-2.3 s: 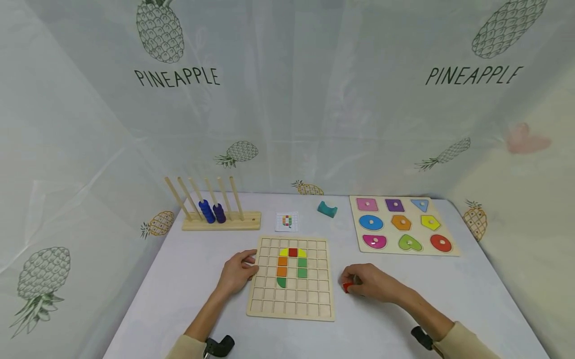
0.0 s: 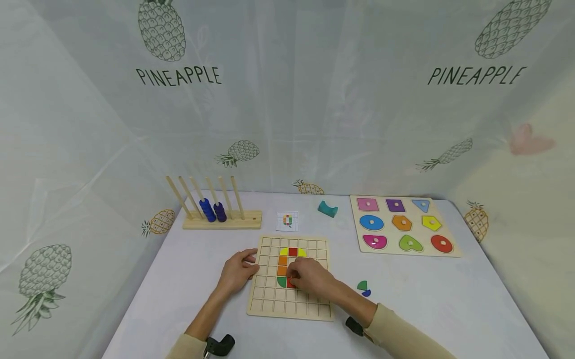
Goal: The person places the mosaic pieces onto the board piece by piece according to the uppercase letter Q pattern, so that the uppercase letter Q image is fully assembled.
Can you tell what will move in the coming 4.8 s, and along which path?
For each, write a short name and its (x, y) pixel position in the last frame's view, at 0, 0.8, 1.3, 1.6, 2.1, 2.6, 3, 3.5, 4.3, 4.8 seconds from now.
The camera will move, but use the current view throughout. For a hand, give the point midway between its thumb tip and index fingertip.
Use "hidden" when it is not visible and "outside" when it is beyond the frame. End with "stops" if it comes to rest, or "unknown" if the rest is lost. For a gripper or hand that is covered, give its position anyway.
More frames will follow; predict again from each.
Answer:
right hand: (289, 284) (289, 283) (301, 277) (319, 273) (354, 277) (363, 288) (362, 288) (361, 289) (356, 288) (354, 283)

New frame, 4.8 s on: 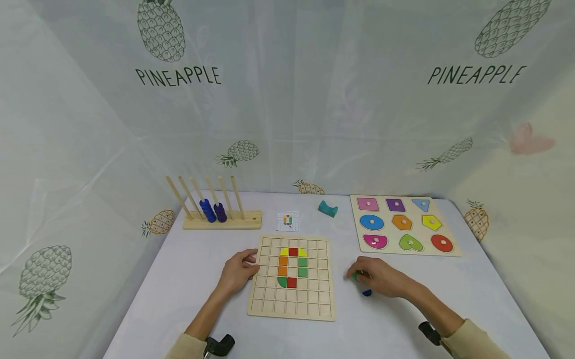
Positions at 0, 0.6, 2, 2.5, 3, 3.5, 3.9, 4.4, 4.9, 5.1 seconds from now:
green quarter-circle mosaic piece: (354, 279) (348, 281) (302, 282) stops
right hand: (354, 283) (346, 285) (304, 287) (301, 286) (301, 287) (307, 287) (337, 287) (368, 297) (363, 298) (360, 297)

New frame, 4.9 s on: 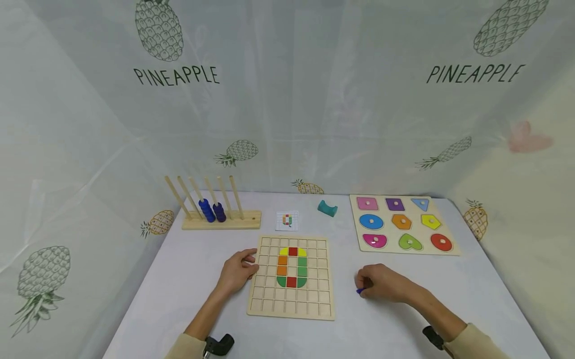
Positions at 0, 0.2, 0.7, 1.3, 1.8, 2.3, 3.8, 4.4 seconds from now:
blue mosaic piece: (360, 290) (356, 289) (334, 289) (305, 296) (303, 295) stops
right hand: (363, 298) (359, 297) (335, 296) (306, 302) stops

